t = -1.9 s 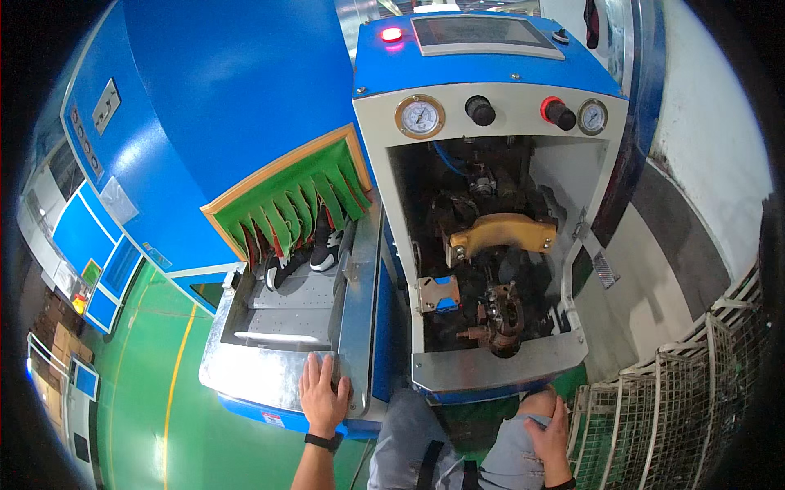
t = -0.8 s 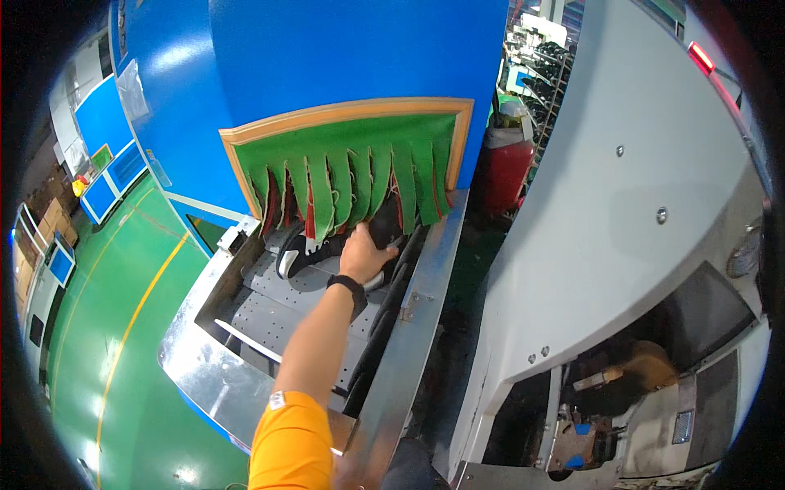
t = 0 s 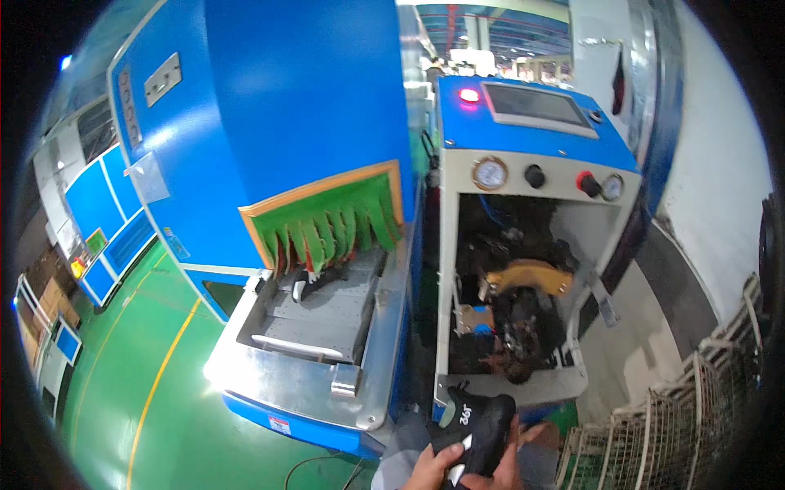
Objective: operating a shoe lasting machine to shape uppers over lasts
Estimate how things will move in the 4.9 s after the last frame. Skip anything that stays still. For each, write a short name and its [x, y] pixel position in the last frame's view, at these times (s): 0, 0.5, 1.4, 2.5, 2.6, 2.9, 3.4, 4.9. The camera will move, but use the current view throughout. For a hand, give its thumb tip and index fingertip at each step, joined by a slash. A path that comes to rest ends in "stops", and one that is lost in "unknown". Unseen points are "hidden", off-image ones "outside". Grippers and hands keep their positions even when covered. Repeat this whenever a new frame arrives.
black and white sneaker: [476, 435] [508, 458] [565, 331] [566, 383] [566, 398] [551, 440] [531, 483] [255, 349]
green shoe last: [446, 413] [508, 432] hidden [547, 322] [547, 322] [547, 322] [660, 341] hidden
left hand: [459, 445]/[470, 436] [472, 473]/[474, 467] [412, 487]/[394, 468] [474, 459]/[487, 455] [474, 456]/[492, 451] [498, 468]/[506, 466] outside/[464, 482] [270, 326]/[258, 314]
right hand: [471, 479]/[492, 421] [526, 478]/[539, 425] [548, 314]/[557, 271] [547, 422]/[579, 369] [547, 437]/[576, 393] [543, 459]/[550, 421] [605, 407]/[629, 361] [577, 446]/[574, 450]

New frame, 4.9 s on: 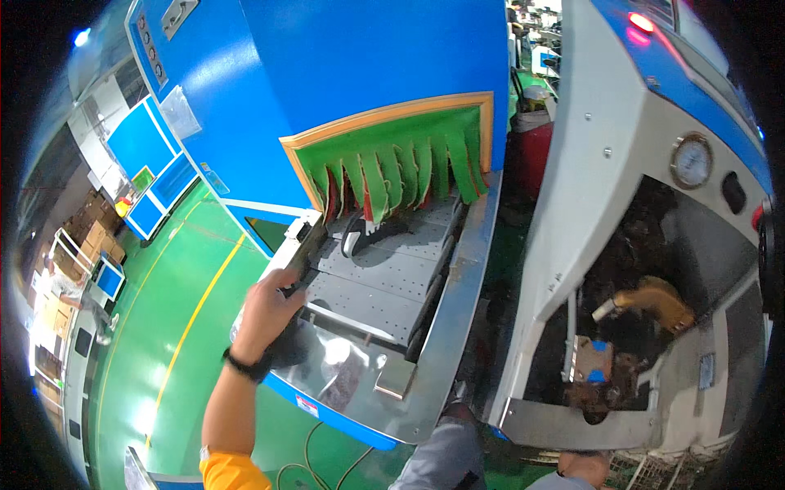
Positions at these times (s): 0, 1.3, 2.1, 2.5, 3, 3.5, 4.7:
black and white sneaker: [367, 232] outside [642, 489] outside outside [673, 395] [667, 471]
green shoe last: hidden [493, 483] [616, 457] [504, 484] outside [646, 357] [656, 372]
left hand: [304, 293]/[291, 273] outside outside outside outside [583, 443]/[584, 452] [582, 489]/[590, 488]
right hand: outside outside/[540, 481] outside/[667, 432] outside/[553, 476] outside/[651, 457] [674, 391]/[702, 315] [646, 477]/[704, 446]

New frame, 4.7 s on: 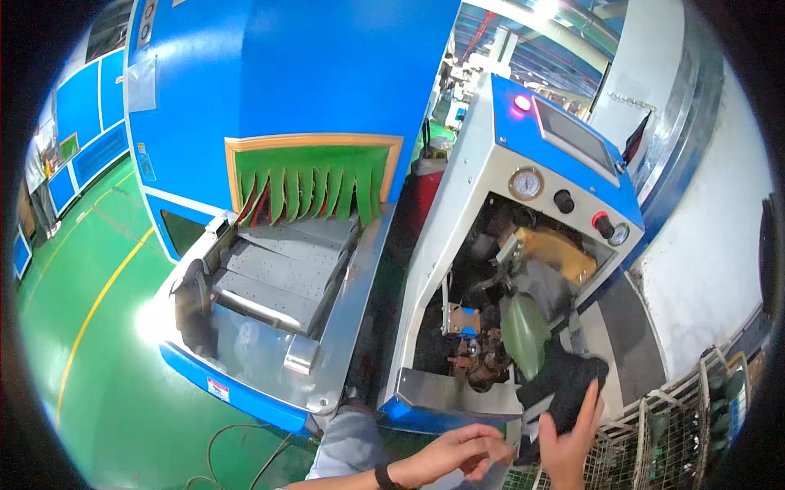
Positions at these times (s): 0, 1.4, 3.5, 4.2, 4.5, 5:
black and white sneaker: [194, 306] [194, 306] [194, 306] [106, 430] hidden hidden
black and white sneaker: [562, 392] outside [241, 346] [116, 427] hidden hidden
green shoe last: [525, 333] [515, 351] hidden hidden hidden hidden
left hand: [490, 435]/[498, 440] outside [219, 385]/[209, 373] [130, 444]/[122, 444] unknown
right hand: [549, 419]/[595, 381] [526, 365]/[517, 340] [569, 454]/[569, 448] [486, 448]/[482, 439] [484, 435]/[480, 431] [485, 445]/[487, 434]

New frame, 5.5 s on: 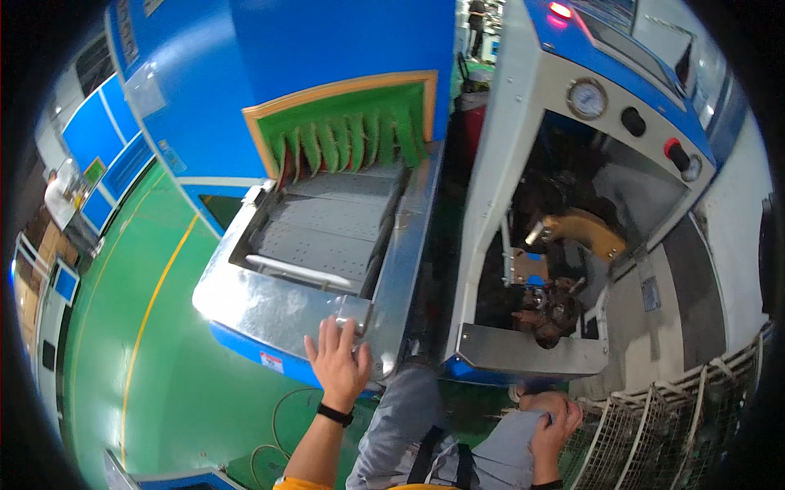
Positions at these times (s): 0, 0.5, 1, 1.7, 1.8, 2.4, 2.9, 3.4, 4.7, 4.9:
left hand: [362, 347]/[351, 322] [349, 339]/[338, 323] [337, 319]/[324, 298] [338, 325]/[328, 308] [339, 322]/[333, 304] [354, 340]/[342, 318] [358, 350]/[343, 336] [358, 357]/[349, 340] [452, 301]/[453, 297] [438, 299]/[447, 293]
right hand: [552, 415]/[561, 404] [540, 407]/[554, 395] [529, 399]/[552, 382] [531, 402]/[552, 387] [533, 403]/[555, 390] [546, 413]/[568, 397] [542, 406]/[568, 386] [550, 404]/[565, 391] [587, 338]/[593, 337] [583, 334]/[588, 334]

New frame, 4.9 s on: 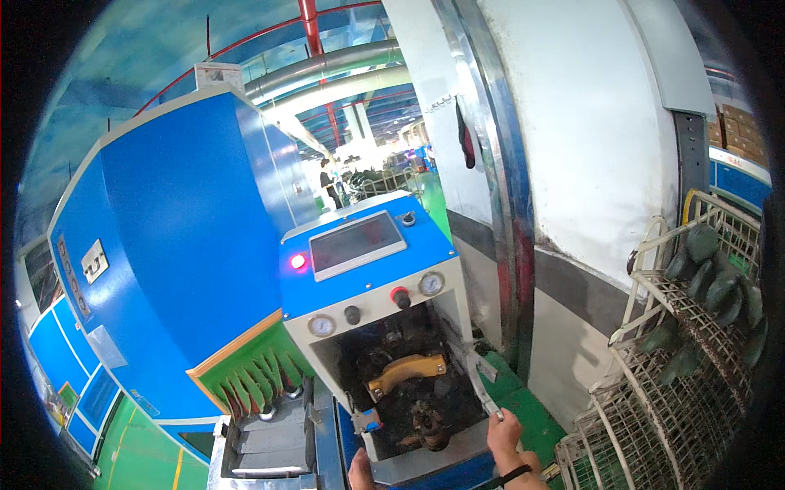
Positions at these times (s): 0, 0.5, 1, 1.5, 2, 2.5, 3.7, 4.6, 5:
black and white sneaker: [292, 386] [292, 386] [292, 386] [292, 386] [292, 386] [297, 400] [332, 481] [460, 471] [453, 413]
green shoe last: hidden hidden hidden hidden hidden hidden hidden [442, 466] [429, 413]
left hand: [361, 455]/[369, 448] [384, 460]/[393, 457] [397, 472]/[394, 467] [409, 464]/[392, 459] [374, 471]/[385, 477] [298, 402]/[287, 400] outside outside/[437, 486] [454, 457]/[466, 446]
right hand: [492, 414]/[502, 409] [501, 408]/[511, 405] [503, 409]/[513, 402] [516, 402]/[525, 400] [520, 412]/[528, 404] [551, 415]/[559, 410] [445, 486]/[446, 456] [492, 469]/[478, 437] [447, 409]/[448, 364]

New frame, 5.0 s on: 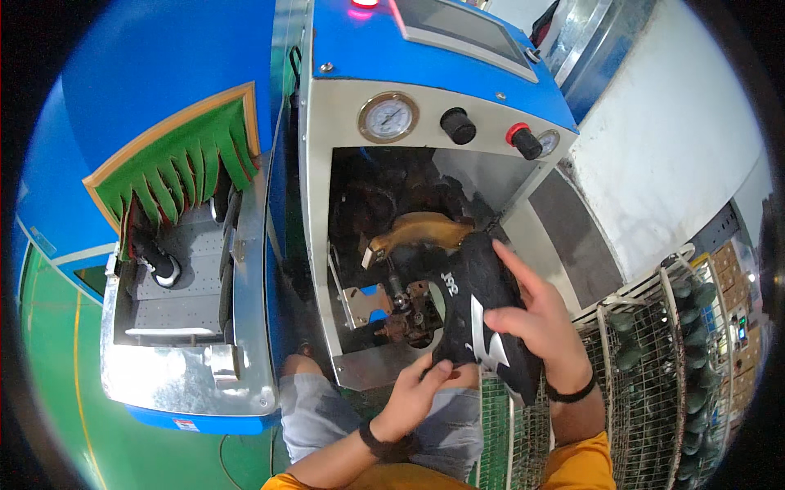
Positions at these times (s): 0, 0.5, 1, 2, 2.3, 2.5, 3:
black and white sneaker: [486, 316] [455, 288] [455, 280] [461, 464] [446, 445] [417, 420] [142, 358]
green shoe last: [437, 300] hidden hidden [449, 308] [613, 378] [632, 410] hidden
left hand: [446, 366]/[456, 353] [434, 338]/[443, 333] [442, 376]/[454, 376] [407, 447]/[407, 436] [348, 440]/[351, 427] [301, 415]/[301, 409] [149, 385]/[142, 362]
right hand: [494, 313]/[496, 246] [427, 277]/[440, 217] [440, 276]/[465, 209] [462, 339]/[446, 301] [597, 419]/[621, 396] [634, 411]/[634, 408] [636, 370]/[645, 361]

